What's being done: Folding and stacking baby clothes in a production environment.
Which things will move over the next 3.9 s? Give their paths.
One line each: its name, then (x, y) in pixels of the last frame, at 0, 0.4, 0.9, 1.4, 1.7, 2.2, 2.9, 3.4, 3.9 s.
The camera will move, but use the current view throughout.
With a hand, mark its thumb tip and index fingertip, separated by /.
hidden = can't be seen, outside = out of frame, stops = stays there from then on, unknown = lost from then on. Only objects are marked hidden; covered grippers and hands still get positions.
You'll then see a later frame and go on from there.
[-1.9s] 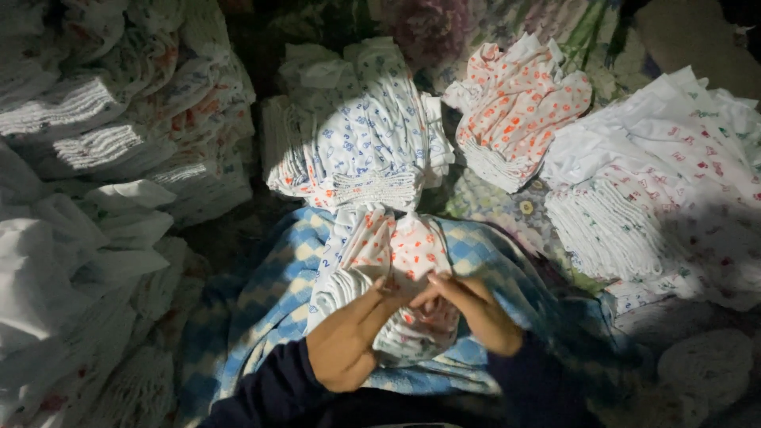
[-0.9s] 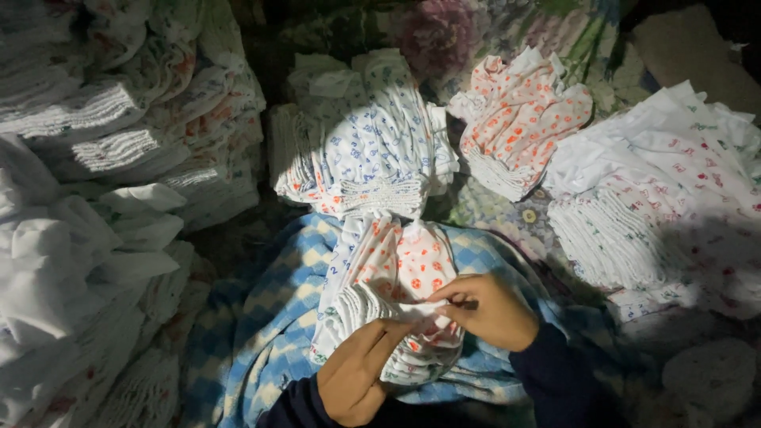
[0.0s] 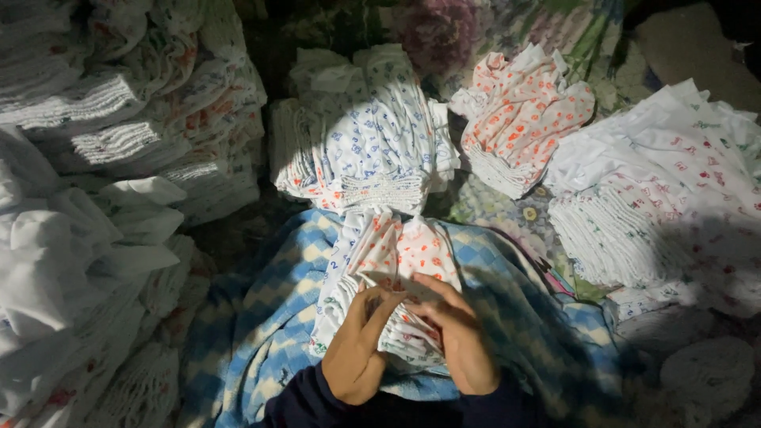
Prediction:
bundle of printed baby pants: (388, 291) (392, 284) (396, 280) (397, 283) (397, 285) (397, 283) (400, 284) stops
needle with white thread: hidden hidden hidden hidden hidden (416, 394) (420, 367) (422, 380) (427, 378)
left hand: (382, 355)/(406, 296) (381, 330)/(427, 279) (395, 336)/(420, 278) (395, 347)/(412, 283) (394, 342)/(407, 276) (401, 339)/(409, 271) (407, 342)/(418, 281) (417, 347)/(422, 289) (414, 352)/(427, 296)
right hand: (430, 309)/(416, 276) (453, 322)/(445, 307) (436, 382)/(439, 384) (439, 390)/(436, 391) (465, 408)/(469, 404) (421, 395)/(418, 389) (421, 381)/(418, 379) (423, 369)/(418, 362) (426, 370)/(423, 365)

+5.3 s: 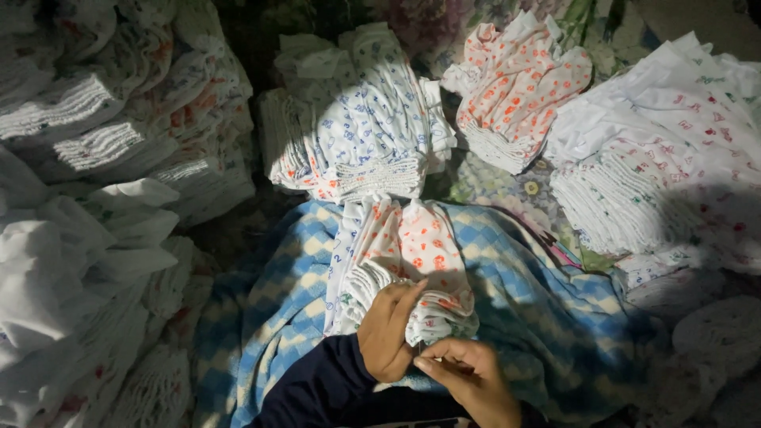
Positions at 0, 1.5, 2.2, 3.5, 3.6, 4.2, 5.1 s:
needle with white thread: (420, 358) (419, 324) (425, 304) (490, 268) (478, 271) (417, 291) (445, 299)
left hand: (411, 340)/(423, 283) (411, 335)/(424, 299) (415, 323)/(424, 280) (409, 322)/(420, 286) (412, 323)/(425, 288) (408, 316)/(416, 277) (425, 326)/(422, 291)
right hand: (422, 365)/(421, 367) (422, 341)/(423, 333) (430, 315)/(427, 305) (609, 249)/(606, 239) (481, 266)/(480, 258) (418, 304)/(422, 301) (435, 303)/(472, 312)

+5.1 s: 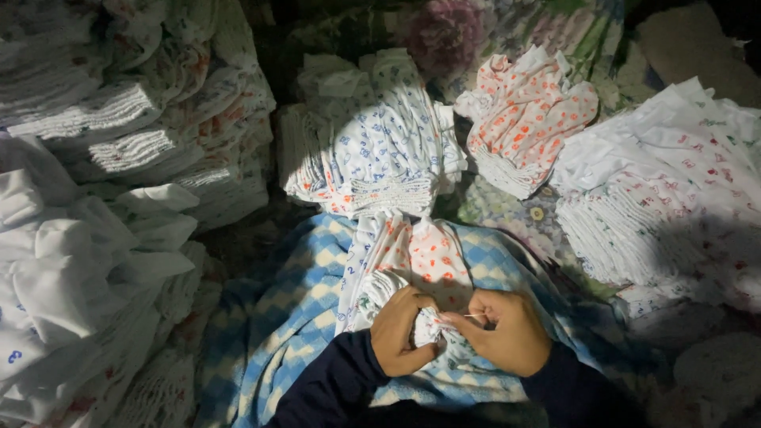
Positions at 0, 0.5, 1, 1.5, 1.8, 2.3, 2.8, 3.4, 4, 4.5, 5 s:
needle with white thread: (458, 316) (458, 316) (452, 322) (447, 303) (444, 306) (438, 309) (432, 314) (525, 310) (476, 314) (441, 317) (445, 305)
small pink thread snips: (566, 276) (566, 276) (566, 276) (566, 276) (566, 276) (566, 276) (566, 276) (566, 276) (566, 276) (576, 274) (518, 381)
left hand: (438, 342)/(437, 307) (431, 349)/(432, 323) (428, 333)/(429, 305) (429, 322)/(429, 293) (438, 329)/(439, 300) (433, 337)/(434, 318) (428, 327)/(428, 301) (435, 343)/(441, 320) (425, 353)/(429, 347) (434, 321)/(435, 317) (434, 317)/(432, 320)
right hand: (448, 320)/(484, 331) (445, 322)/(484, 328) (463, 336)/(459, 331) (460, 306)/(454, 306) (455, 306)/(445, 303) (451, 316)/(434, 313) (436, 320)/(436, 313) (651, 258)/(646, 281) (557, 280)/(558, 270) (562, 280)/(567, 268) (495, 360)/(479, 327)

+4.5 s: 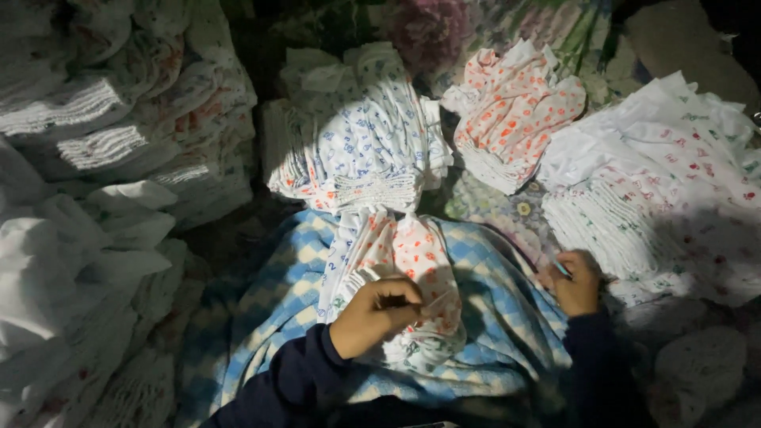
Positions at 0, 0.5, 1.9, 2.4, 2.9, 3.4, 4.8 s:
needle with white thread: (426, 313) (430, 300) (419, 300) (437, 287) (453, 273) (475, 302) hidden
small pink thread snips: (559, 267) (494, 374) (442, 329) (477, 306) (497, 313) (531, 332) (578, 335)
left hand: (419, 317)/(420, 312) (419, 312)/(417, 315) (413, 295)/(418, 296) (431, 280)/(437, 279) (434, 287)/(441, 288) (469, 294)/(462, 305) (468, 275)/(485, 251)
right hand: (549, 273)/(554, 262) (481, 354)/(466, 321) (430, 339)/(423, 336) (443, 301)/(441, 306) (464, 290)/(465, 275) (473, 321)/(497, 337) (555, 338)/(569, 319)

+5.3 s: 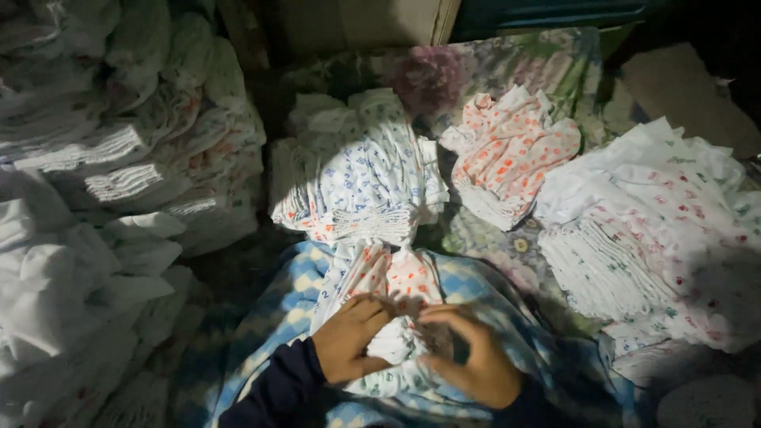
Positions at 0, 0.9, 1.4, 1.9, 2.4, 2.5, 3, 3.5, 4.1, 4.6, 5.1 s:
bundle of printed baby pants: (380, 319) (374, 293) (413, 240) (382, 260) (394, 257) (401, 291) (395, 347) (395, 334) (404, 329) (405, 331) (389, 327)
left hand: (384, 367)/(398, 315) (318, 297)/(332, 267) (422, 360)/(436, 265) (374, 179)/(377, 159) (351, 308)/(356, 298) (362, 374)/(363, 367) (362, 389)/(355, 370) (345, 306)/(348, 274) (378, 309)/(382, 290) (359, 300)/(365, 282) (408, 330)/(433, 303)
right hand: (425, 358)/(426, 323) (432, 276)/(425, 255) (435, 235)/(436, 208) (450, 236)/(429, 156) (476, 343)/(450, 309) (435, 391)/(420, 366) outside/(394, 412) (432, 318)/(425, 295) (434, 325)/(426, 309) (461, 322)/(461, 313) (438, 337)/(443, 307)

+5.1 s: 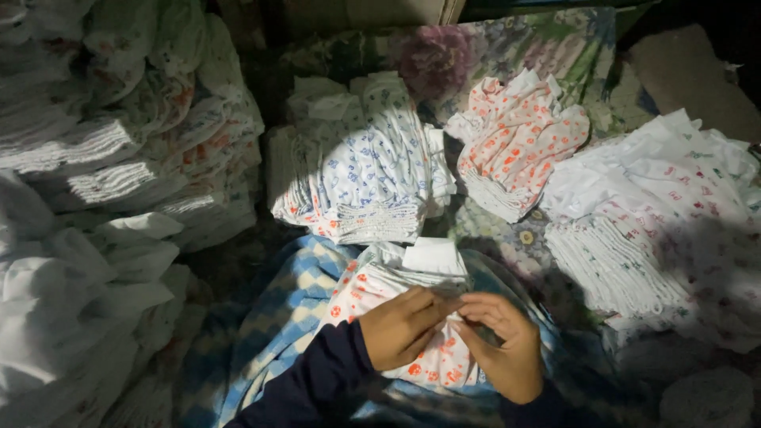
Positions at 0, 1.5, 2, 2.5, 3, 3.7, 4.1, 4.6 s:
left hand: (431, 330)/(459, 302) (416, 346)/(444, 305) (421, 338)/(443, 304) (426, 337)/(447, 301) (418, 358)/(441, 322) (420, 347)/(446, 309) (419, 337)/(443, 305) (424, 347)/(443, 310)
right hand: (459, 334)/(464, 303) (460, 313)/(464, 303) (447, 331)/(440, 319) (443, 335)/(440, 322) (467, 319)/(475, 299) (454, 330)/(464, 298) (447, 340)/(452, 304) (456, 331)/(457, 314)

